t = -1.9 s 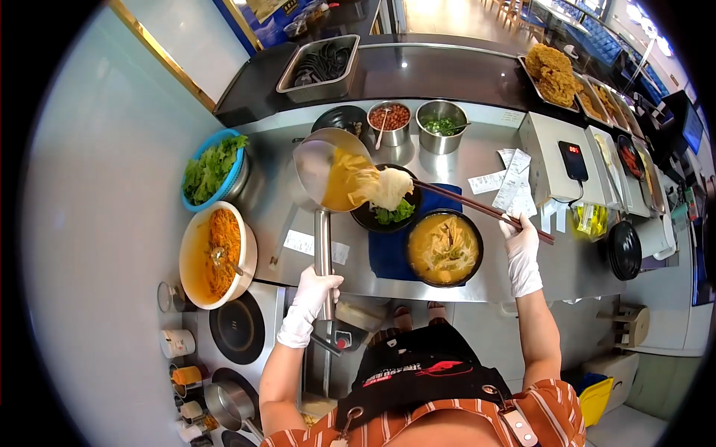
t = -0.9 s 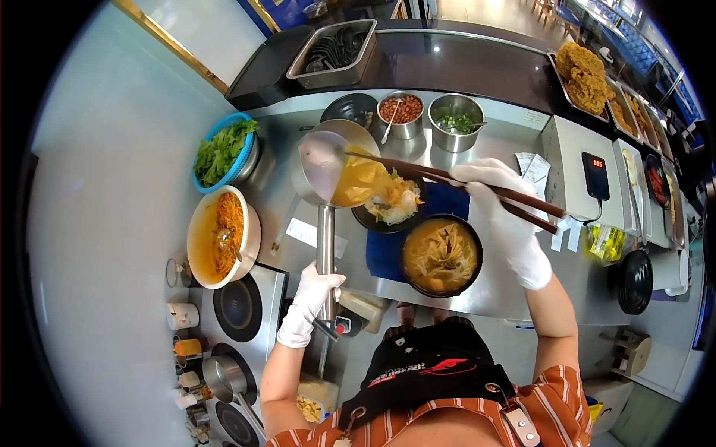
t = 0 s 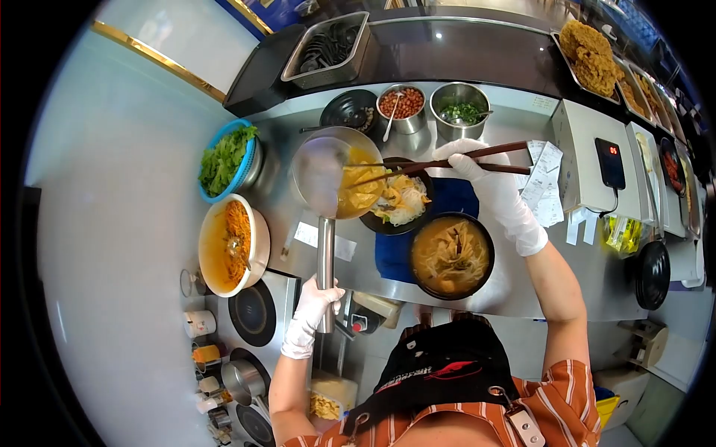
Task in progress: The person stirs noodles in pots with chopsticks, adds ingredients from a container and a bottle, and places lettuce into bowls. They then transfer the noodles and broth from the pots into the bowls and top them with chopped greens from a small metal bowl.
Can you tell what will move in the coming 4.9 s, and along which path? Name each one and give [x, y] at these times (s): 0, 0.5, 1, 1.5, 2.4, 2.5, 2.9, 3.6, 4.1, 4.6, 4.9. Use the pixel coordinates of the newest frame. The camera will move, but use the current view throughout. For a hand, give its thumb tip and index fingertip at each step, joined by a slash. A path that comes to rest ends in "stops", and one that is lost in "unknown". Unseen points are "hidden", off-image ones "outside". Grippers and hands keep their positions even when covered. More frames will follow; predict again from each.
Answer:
steel saucepan with long handle: [336, 174] [335, 176] [340, 175] [338, 173] [340, 173] [340, 172] [340, 172] [345, 171] [343, 170] [348, 173] [356, 170]
long brown chopsticks: [439, 167] [427, 180] [446, 185] [447, 182] [453, 184] [455, 183] [453, 178] [488, 191] [494, 211] [494, 222] [501, 232]
left hand: [342, 292]/[335, 283] [341, 293]/[335, 285] [344, 292]/[337, 283] [347, 291]/[337, 282] [345, 291]/[334, 282] [344, 290]/[332, 281] [343, 289]/[331, 280] [340, 289]/[327, 278] [338, 291]/[327, 281] [335, 291]/[325, 281] [329, 294]/[312, 278]
right hand: [448, 160]/[439, 158] [420, 184]/[417, 179] [446, 186]/[439, 180] [451, 185]/[443, 176] [452, 187]/[445, 179] [455, 189]/[448, 181] [456, 186]/[449, 177] [504, 192]/[497, 187] [512, 215]/[506, 209] [505, 225]/[498, 221] [516, 235]/[511, 231]

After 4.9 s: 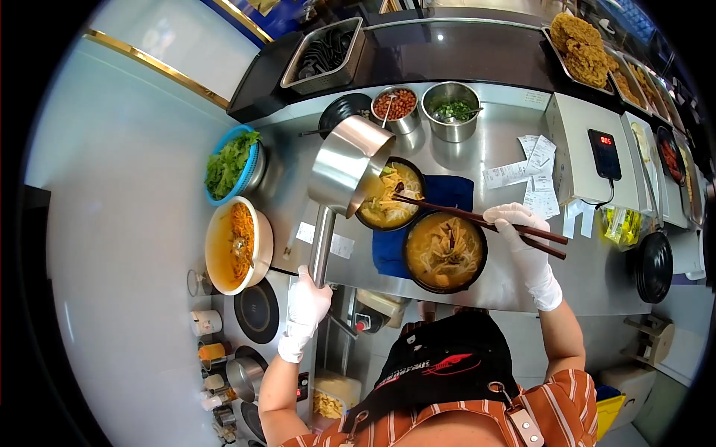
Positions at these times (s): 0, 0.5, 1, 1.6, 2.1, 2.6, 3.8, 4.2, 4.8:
steel saucepan with long handle: [348, 169] [352, 160] [353, 157] [361, 160] [360, 164] [299, 221] hidden [243, 429] [243, 429]
long brown chopsticks: [481, 220] [472, 218] [466, 195] [477, 197] [468, 215] [461, 207] hidden [423, 215] [432, 201]
left hand: [324, 286]/[308, 271] [323, 285]/[306, 275] [330, 282]/[314, 271] [338, 280]/[320, 268] [344, 286]/[326, 272] [331, 339]/[326, 330] unknown
right hand: [497, 223]/[491, 219] [474, 226]/[472, 219] [471, 202]/[469, 196] [478, 199]/[475, 194] [468, 217]/[467, 212] [509, 196]/[497, 181] unknown

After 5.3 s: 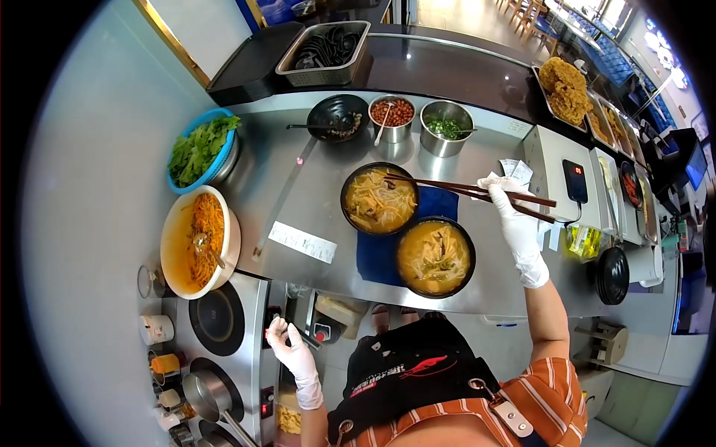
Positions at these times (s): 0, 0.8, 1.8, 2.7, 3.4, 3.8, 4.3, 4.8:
long brown chopsticks: [472, 192] [464, 224] [523, 303] [524, 305] [543, 314] [554, 309] [525, 314] [512, 308]
left hand: [290, 327]/[279, 320] [294, 314]/[283, 304] [330, 302]/[321, 291] [334, 308]/[325, 299] [349, 310]/[340, 301] [356, 320]/[348, 311] unknown
right hand: [488, 187]/[483, 186] [491, 220]/[487, 217] [547, 302]/[544, 297] [549, 305]/[545, 299] [561, 313]/[558, 309] [572, 308]/[569, 302] [555, 303]/[550, 298] [560, 295]/[553, 292]

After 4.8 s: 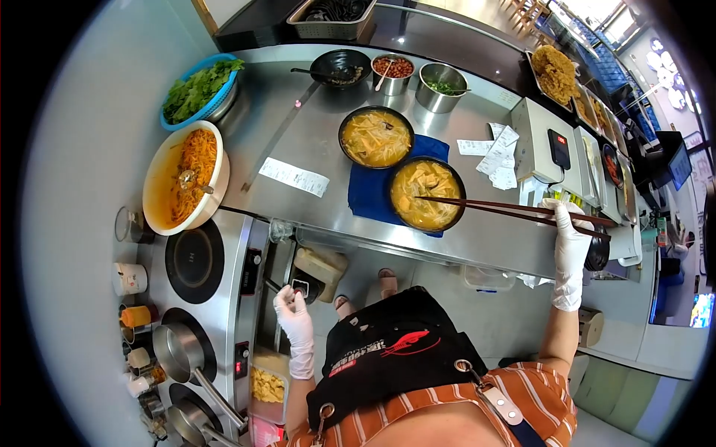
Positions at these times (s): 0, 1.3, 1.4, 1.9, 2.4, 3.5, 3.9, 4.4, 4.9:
long brown chopsticks: [515, 211] [151, 386] [159, 373] [171, 363] hidden hidden hidden hidden hidden
steel cup of chopped greens: [441, 87] [441, 87] [441, 87] [441, 87] [441, 87] [436, 97] [442, 98] [438, 108] [438, 117]
small metal spoon: [460, 92] [460, 92] [460, 92] [460, 92] [460, 92] [450, 86] [465, 96] [446, 117] [457, 127]
left hand: [298, 295]/[288, 288] [243, 404]/[233, 405] [245, 418]/[236, 420] [199, 382]/[188, 379] [387, 122]/[386, 119] [428, 97]/[422, 95] [426, 97]/[424, 95] [422, 112]/[418, 110] [418, 119]/[413, 116]
right hand: [557, 206]/[549, 206] [187, 379]/[177, 379] [193, 373]/[183, 370] [198, 320]/[186, 317] [475, 96]/[481, 97] [457, 80]/[459, 82] [474, 101]/[473, 98] [461, 117]/[454, 119] [478, 128]/[470, 130]

